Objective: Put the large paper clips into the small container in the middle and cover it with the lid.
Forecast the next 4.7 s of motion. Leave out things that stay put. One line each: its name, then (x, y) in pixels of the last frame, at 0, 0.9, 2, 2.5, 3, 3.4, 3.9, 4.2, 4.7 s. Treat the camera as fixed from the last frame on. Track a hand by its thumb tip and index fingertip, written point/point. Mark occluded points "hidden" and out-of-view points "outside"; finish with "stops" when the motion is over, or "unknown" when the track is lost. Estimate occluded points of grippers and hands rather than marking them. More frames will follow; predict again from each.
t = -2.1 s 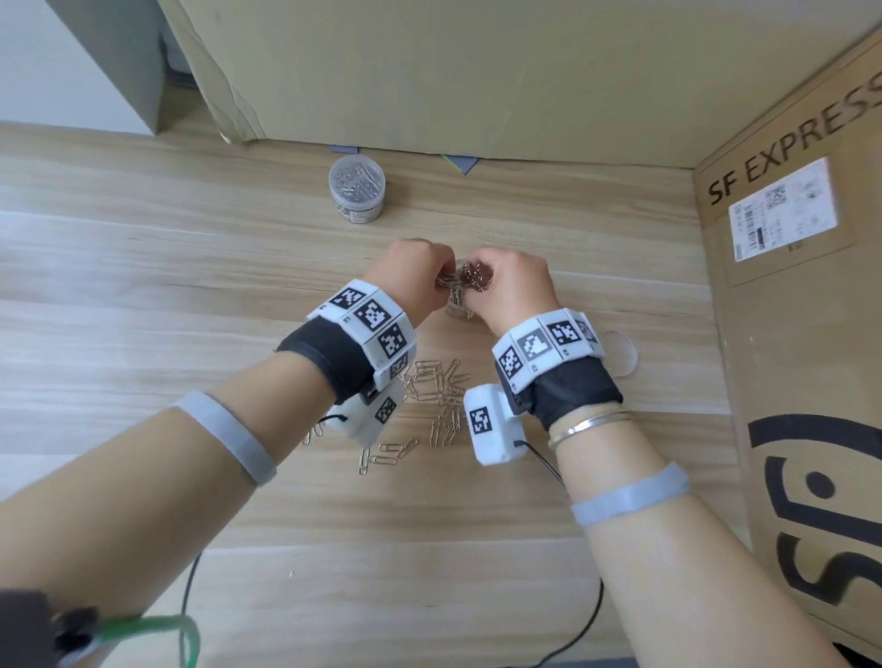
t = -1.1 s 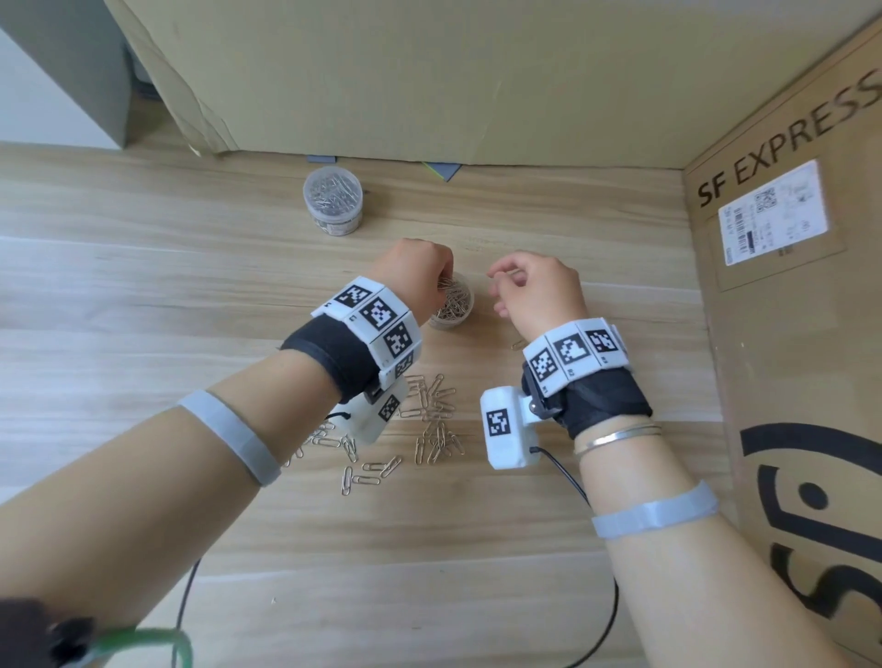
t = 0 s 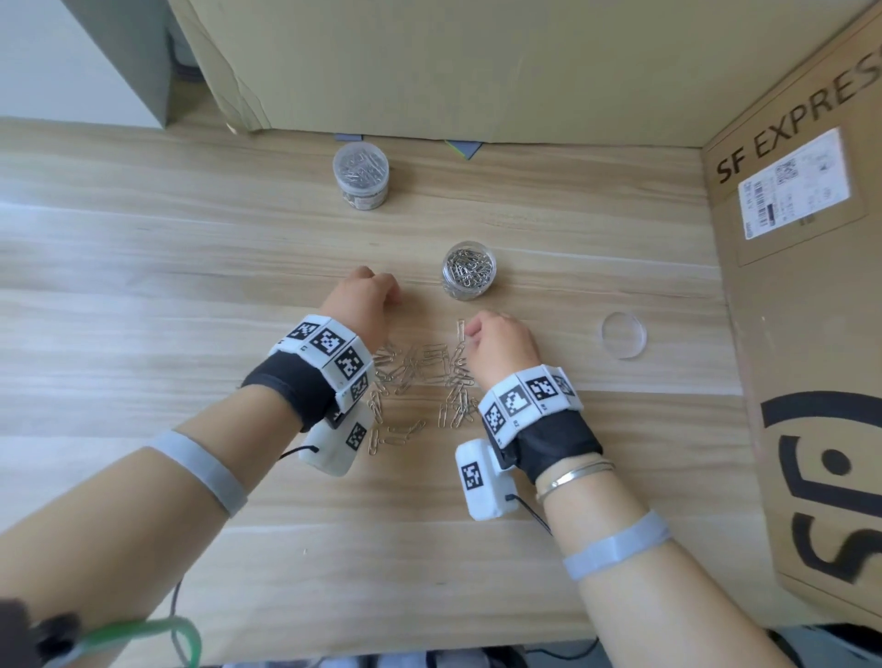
bunch of large silver paper clips: (422, 381) (422, 381) (408, 361) (416, 350) (445, 304) (458, 257) (432, 371) stops
left hand: (368, 308)/(396, 292) (331, 340)/(338, 339) (396, 375)/(396, 331) (409, 355)/(408, 337) (410, 309)/(418, 305) (434, 271)/(441, 268) (466, 254)/(475, 248) (479, 255)/(488, 234) (412, 288)/(433, 275)
right hand: (482, 334)/(468, 329) (516, 359)/(519, 348) (414, 379)/(415, 331) (427, 362)/(420, 343) (469, 314)/(462, 308) (474, 260)/(469, 253) (529, 252)/(517, 253) (529, 271)/(514, 257) (512, 312)/(493, 291)

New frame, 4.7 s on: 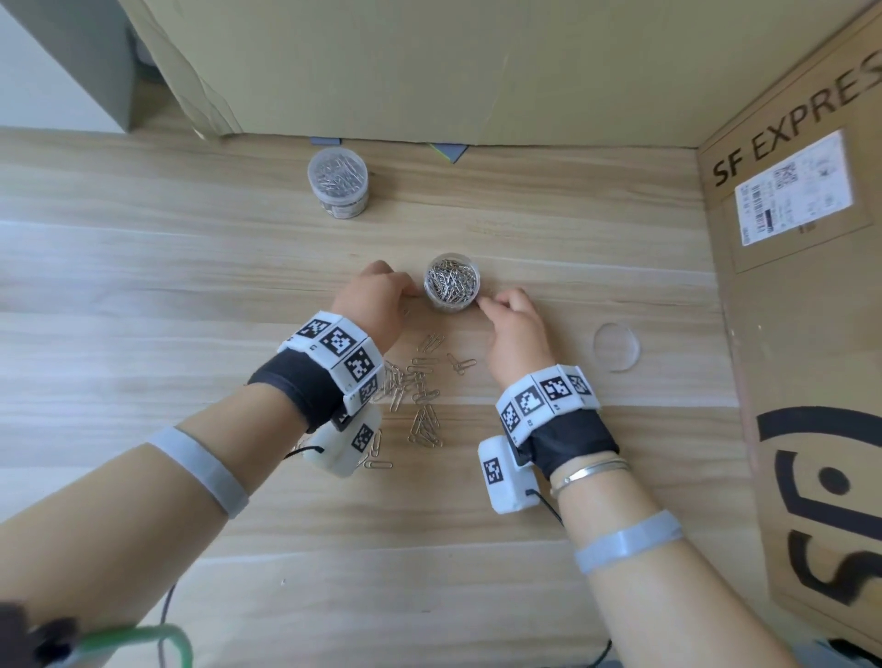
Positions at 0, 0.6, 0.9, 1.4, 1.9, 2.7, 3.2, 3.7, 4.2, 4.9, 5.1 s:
bunch of large silver paper clips: (415, 393) (415, 393) (415, 393) (386, 382) (381, 369) (436, 270) (407, 404) (407, 404) (407, 404) (384, 400) (374, 392)
left hand: (394, 301)/(417, 286) (363, 344)/(393, 329) (343, 360)/(362, 337) (379, 416)/(372, 343) (376, 367)/(385, 341) (432, 269)/(440, 258) (446, 260)/(455, 253) (446, 250)/(455, 244) (350, 334)/(366, 322) (321, 412)/(323, 357) (313, 441)/(327, 368)
right hand: (499, 325)/(480, 302) (461, 368)/(441, 327) (442, 374)/(442, 339) (372, 411)/(421, 331) (403, 370)/(395, 356) (450, 282)/(446, 275) (486, 273)/(486, 266) (487, 298)/(483, 294) (460, 303)/(439, 287) (421, 372)/(393, 353) (376, 402)/(389, 368)

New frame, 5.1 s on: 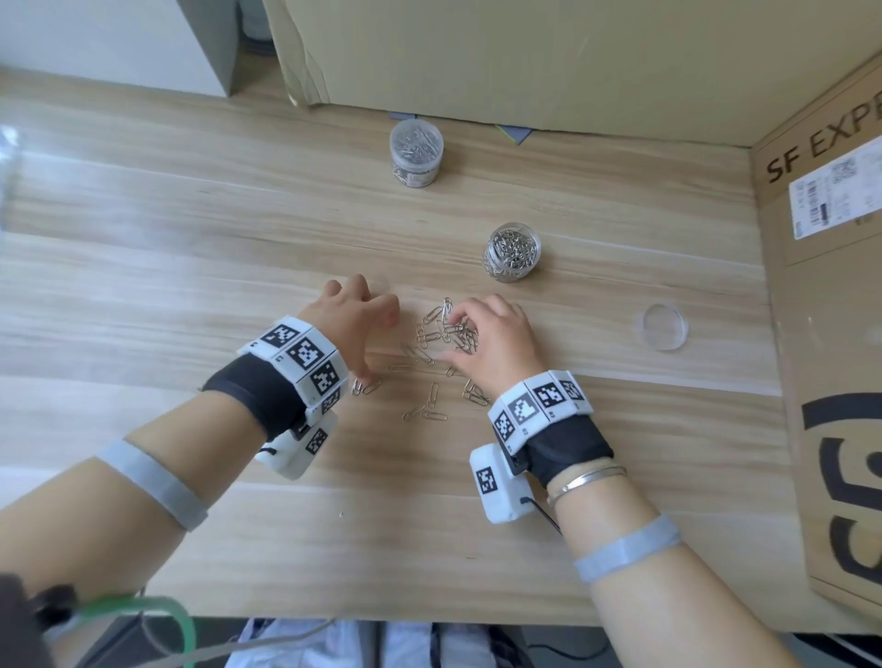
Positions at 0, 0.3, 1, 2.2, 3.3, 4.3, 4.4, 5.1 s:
bunch of large silver paper clips: (446, 336) (424, 349) (460, 340) (496, 278) (477, 362) (464, 363) (462, 365) (463, 340)
left hand: (376, 386)/(391, 322) (407, 374)/(404, 319) (434, 366)/(438, 291) (489, 280)/(486, 273) (507, 244)/(510, 218) (431, 387)/(451, 322) (430, 394)/(453, 324) (453, 337)/(451, 324)
right hand: (437, 356)/(449, 326) (414, 416)/(435, 357) (450, 375)/(476, 300) (503, 289)/(497, 277) (558, 249)/(539, 248) (477, 412)/(473, 333) (476, 415)/(472, 331) (463, 349)/(466, 333)

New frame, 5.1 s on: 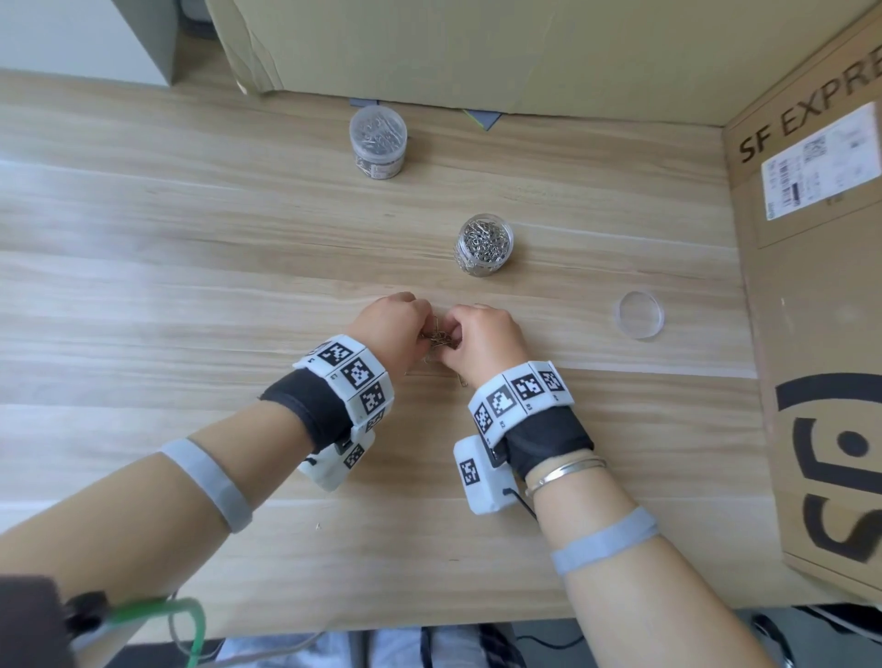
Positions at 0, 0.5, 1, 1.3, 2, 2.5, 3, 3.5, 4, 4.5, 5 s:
bunch of large silver paper clips: (438, 336) (445, 327) (444, 294) (468, 251) (437, 350) (437, 350) (443, 345) (438, 341) (441, 343) stops
left hand: (426, 336)/(425, 322) (436, 327)/(432, 316) (446, 284)/(443, 281) (456, 254)/(451, 253) (487, 219)/(486, 216) (430, 307)/(435, 296) (409, 362)/(429, 317) (425, 336)/(424, 321) (431, 347)/(449, 321) (431, 329)/(438, 336) (417, 324)/(428, 314)
right hand: (437, 347)/(441, 330) (448, 333)/(445, 325) (492, 243)/(488, 241) (478, 226)/(481, 223) (524, 238)/(516, 250) (459, 316)/(438, 301) (451, 372)/(442, 329) (460, 346)/(451, 336) (466, 342)/(459, 332) (464, 347)/(459, 338) (469, 339)/(461, 335)

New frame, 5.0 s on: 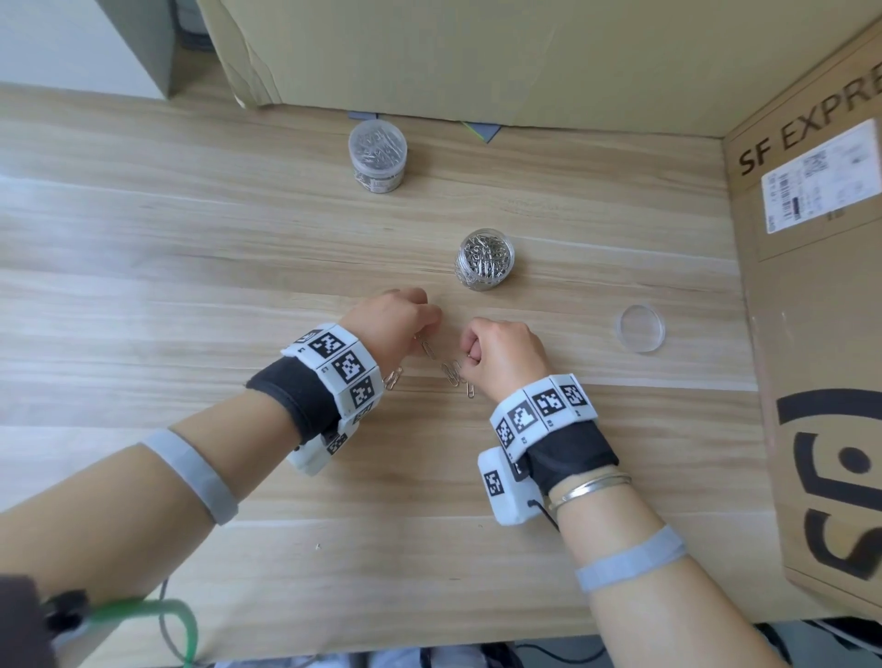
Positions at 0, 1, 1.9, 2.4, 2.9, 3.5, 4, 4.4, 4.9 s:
bunch of large silver paper clips: (442, 364) (457, 375) (449, 366) (466, 377) (466, 377) (466, 377) (466, 377) (466, 377) (456, 367)
left hand: (417, 341)/(428, 330) (455, 276)/(455, 275) (438, 289)/(434, 287) (405, 324)/(418, 322) (406, 326)/(413, 326) (450, 271)/(451, 268) (470, 255)/(476, 244) (421, 363)/(418, 336) (398, 372)/(390, 365)
right hand: (470, 355)/(461, 350) (494, 297)/(505, 275) (455, 366)/(455, 365) (456, 371)/(454, 362) (470, 352)/(465, 348) (500, 249)/(500, 242) (499, 319)/(498, 311) (468, 400)/(460, 356) (461, 365)/(458, 363)

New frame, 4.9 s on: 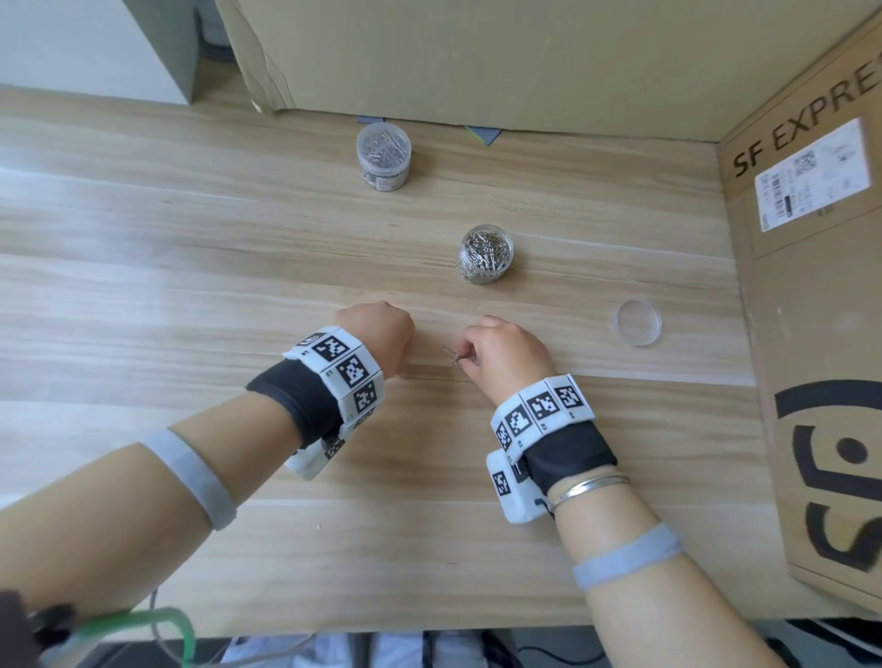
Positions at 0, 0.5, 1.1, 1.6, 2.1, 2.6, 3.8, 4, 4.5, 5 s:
small clear plastic container: (485, 255) (485, 255) (485, 255) (485, 255) (485, 255) (485, 255) (507, 239) (508, 238) (504, 240) (495, 229)
clear round plastic lid: (637, 322) (637, 322) (637, 322) (637, 322) hidden hidden (529, 222) (524, 226) (521, 221) (510, 216)
bunch of large silver paper clips: (456, 357) hidden hidden (497, 239) hidden hidden hidden hidden hidden hidden
left hand: (399, 360)/(392, 354) (403, 355)/(399, 355) (408, 351)/(404, 352) (462, 264)/(457, 264) (495, 230)/(492, 232) (448, 264)/(476, 211) (511, 270)/(506, 214) (507, 272)/(509, 214) (504, 276)/(507, 212) (496, 264)/(494, 203)
right hand: (460, 354)/(458, 353) (448, 345)/(450, 346) (450, 349)/(455, 343) (494, 240)/(501, 237) (571, 259)/(563, 259) (582, 311)/(611, 271) (510, 255)/(529, 210) (513, 264)/(513, 192) (490, 231)/(546, 231) (489, 249)/(509, 193)

